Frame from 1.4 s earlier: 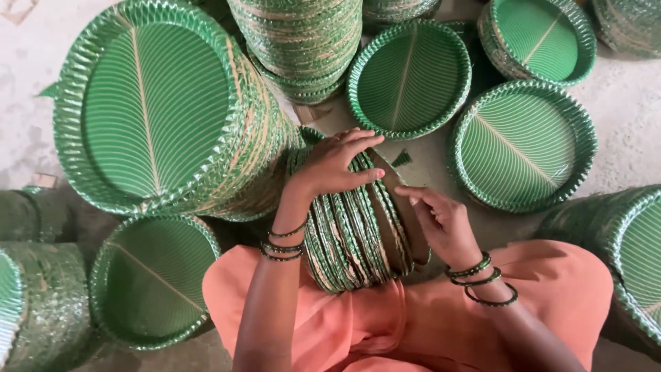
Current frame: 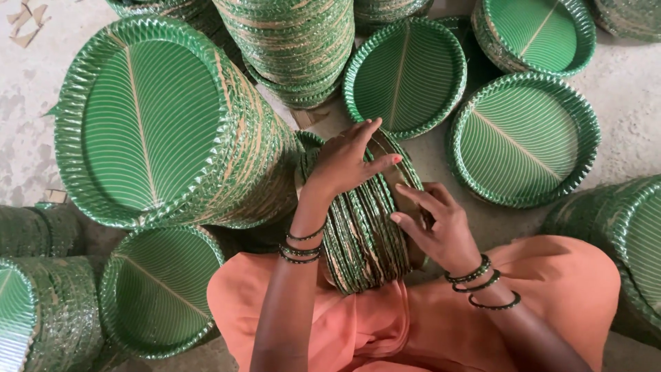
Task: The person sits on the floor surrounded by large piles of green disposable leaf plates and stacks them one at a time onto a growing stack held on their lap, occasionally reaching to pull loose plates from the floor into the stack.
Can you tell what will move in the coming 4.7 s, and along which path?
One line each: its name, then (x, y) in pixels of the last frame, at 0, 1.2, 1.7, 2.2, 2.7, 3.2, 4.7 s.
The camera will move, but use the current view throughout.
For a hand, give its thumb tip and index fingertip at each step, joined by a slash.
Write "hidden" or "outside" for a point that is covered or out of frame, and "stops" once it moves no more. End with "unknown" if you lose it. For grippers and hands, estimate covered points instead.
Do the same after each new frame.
thick stack of green leaf plates: (356, 222) (352, 226) (352, 226) (351, 225) (348, 227) (343, 231) (337, 228)
small bunch of green leaf plates: hidden hidden (409, 190) (403, 192) (412, 181) (415, 210) outside
small bunch of green leaf plates: (524, 139) (524, 139) (524, 139) (524, 139) (524, 139) (524, 139) (501, 135)
left hand: (395, 161)/(376, 117) (398, 153)/(376, 113) (396, 149)/(374, 113) (398, 145)/(374, 111) (391, 164)/(373, 130) (366, 151)/(361, 153) (356, 166)/(345, 159)
right hand: (401, 211)/(400, 184) (409, 209)/(405, 179) (421, 208)/(411, 182) (406, 214)/(402, 190) (431, 196)/(434, 165) (436, 253)/(455, 226) (520, 194)/(550, 173)

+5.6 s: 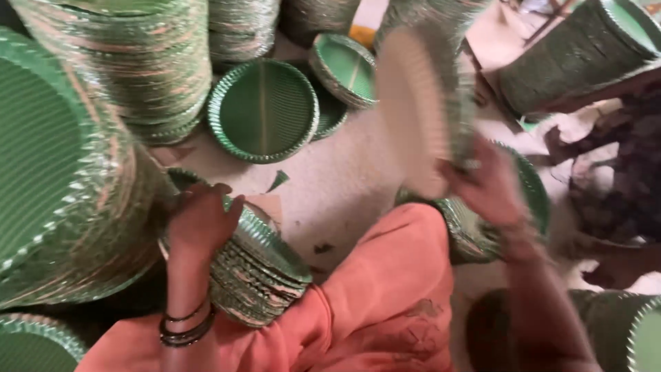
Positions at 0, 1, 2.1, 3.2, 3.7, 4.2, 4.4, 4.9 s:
thick stack of green leaf plates: (246, 260) (247, 263) (251, 269) (256, 243) (262, 244) (268, 245) (270, 245) (277, 253)
small bunch of green leaf plates: (426, 112) (499, 190) hidden hidden hidden hidden hidden hidden
small bunch of green leaf plates: (263, 111) (263, 111) (519, 192) (520, 179) hidden hidden hidden hidden
small bunch of green leaf plates: (346, 70) (346, 70) (346, 70) (354, 60) (564, 136) (571, 158) (559, 163) (523, 139)
left hand: (240, 199)/(225, 190) (248, 202)/(234, 202) (247, 206)/(230, 205) (242, 240)/(225, 228) unknown
right hand: (439, 165)/(448, 144) (350, 184)/(340, 150) (487, 235)/(483, 215) (354, 98)/(357, 78) (520, 199)/(511, 168) (523, 220)/(512, 188) (520, 229)/(504, 197) (367, 154)/(370, 129)

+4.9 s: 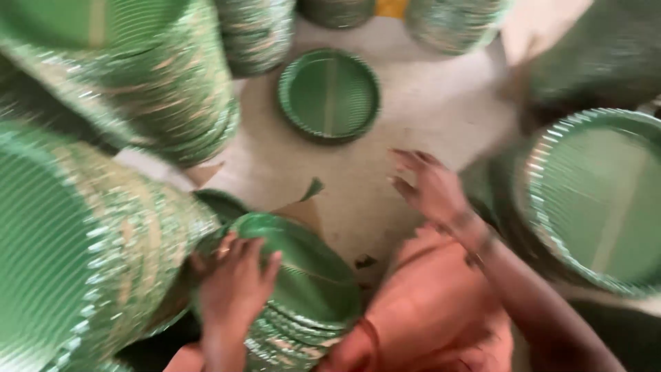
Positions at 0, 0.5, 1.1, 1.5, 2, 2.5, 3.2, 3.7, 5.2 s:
thick stack of green leaf plates: (289, 295) (274, 276) (272, 284) (268, 294) (274, 302) (278, 312) (247, 327) (261, 315) (258, 327)
small bunch of green leaf plates: (329, 95) (329, 79) (657, 208) (627, 221) (588, 212) hidden hidden hidden hidden
left hand: (274, 255)/(257, 240) (268, 255)/(253, 237) (268, 243)/(250, 231) (264, 246)/(247, 231) (261, 245)/(247, 231) (245, 250)/(244, 237) (254, 308)/(199, 282) (260, 301)/(244, 272) (255, 314)/(247, 285)
right hand: (395, 181)/(399, 149) (318, 115)/(316, 104) (614, 267)/(603, 239) (589, 284)/(590, 245) (591, 211)/(616, 180) unknown

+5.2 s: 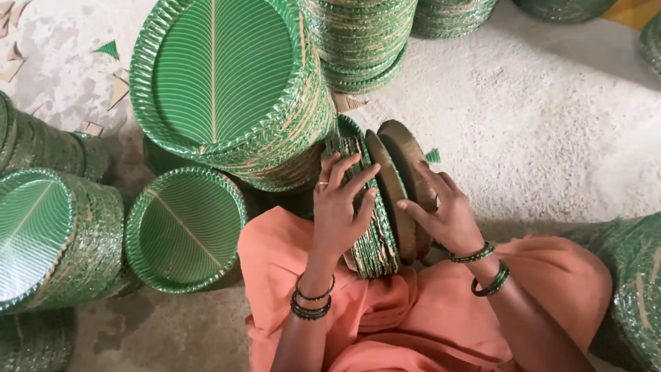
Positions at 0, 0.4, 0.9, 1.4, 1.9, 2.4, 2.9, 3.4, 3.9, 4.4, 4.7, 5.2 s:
thick stack of green leaf plates: (367, 207) (363, 209) (366, 207) (366, 209) (363, 209) (359, 210) stops
small bunch of green leaf plates: (408, 186) (399, 192) (400, 189) (402, 192) (407, 189) (402, 188) (394, 186) (393, 185) (394, 186) (391, 186) (398, 184) (486, 74)
left hand: (372, 193)/(377, 169) (375, 191)/(371, 163) (378, 191)/(374, 163) (378, 191)/(375, 164) (376, 188)/(373, 163) (372, 187)/(372, 161) (368, 187)/(369, 158) (373, 182)/(371, 156) (373, 181)/(370, 156) (368, 180)/(370, 154) (370, 181)/(371, 159) (368, 186)/(375, 156)
right hand: (412, 196)/(417, 162) (417, 204)/(407, 175) (400, 215)/(403, 173) (424, 203)/(409, 181) (435, 195)/(423, 165) (419, 202)/(409, 172) (400, 211)/(399, 174) (394, 218)/(394, 190) (405, 217)/(396, 197) (393, 222)/(391, 193) (408, 210)/(409, 171) (490, 127)/(518, 76)

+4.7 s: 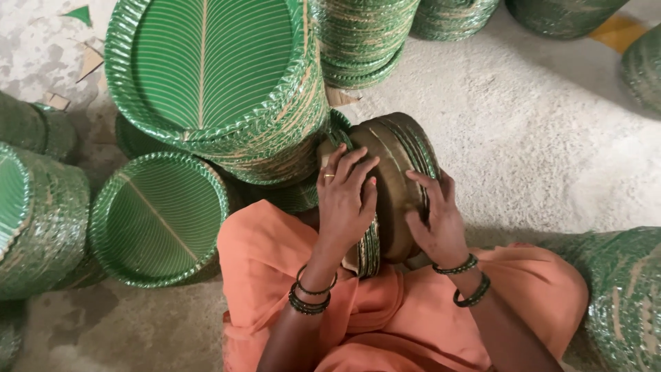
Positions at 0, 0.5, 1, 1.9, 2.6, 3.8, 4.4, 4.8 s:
thick stack of green leaf plates: (353, 212) (357, 207) (361, 204) (374, 201) stops
small bunch of green leaf plates: (398, 186) (490, 82) (513, 105) stops
right hand: (406, 213)/(411, 173) (490, 135)/(523, 87) (413, 185)/(403, 170) (403, 217)/(400, 185) (410, 206)/(401, 188) (403, 214)/(404, 178) (408, 210)/(397, 189) (390, 228)/(400, 185)

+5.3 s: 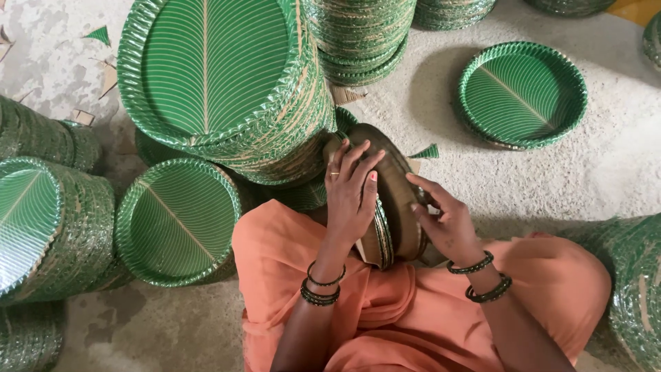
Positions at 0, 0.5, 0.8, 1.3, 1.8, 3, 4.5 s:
thick stack of green leaf plates: (380, 196) (375, 198) (373, 198) (373, 195) (375, 192) (376, 191) (397, 188)
left hand: (373, 174)/(381, 153) (371, 174)/(377, 150) (371, 173)/(377, 150) (370, 172)/(372, 143) (370, 172)/(369, 142) (372, 179)/(363, 144) (239, 122)/(226, 107)
right hand: (411, 210)/(408, 178) (394, 221)/(393, 189) (400, 219)/(392, 196) (399, 218)/(395, 201) (401, 212)/(400, 199) (402, 220)/(404, 201) (419, 197)/(454, 157)

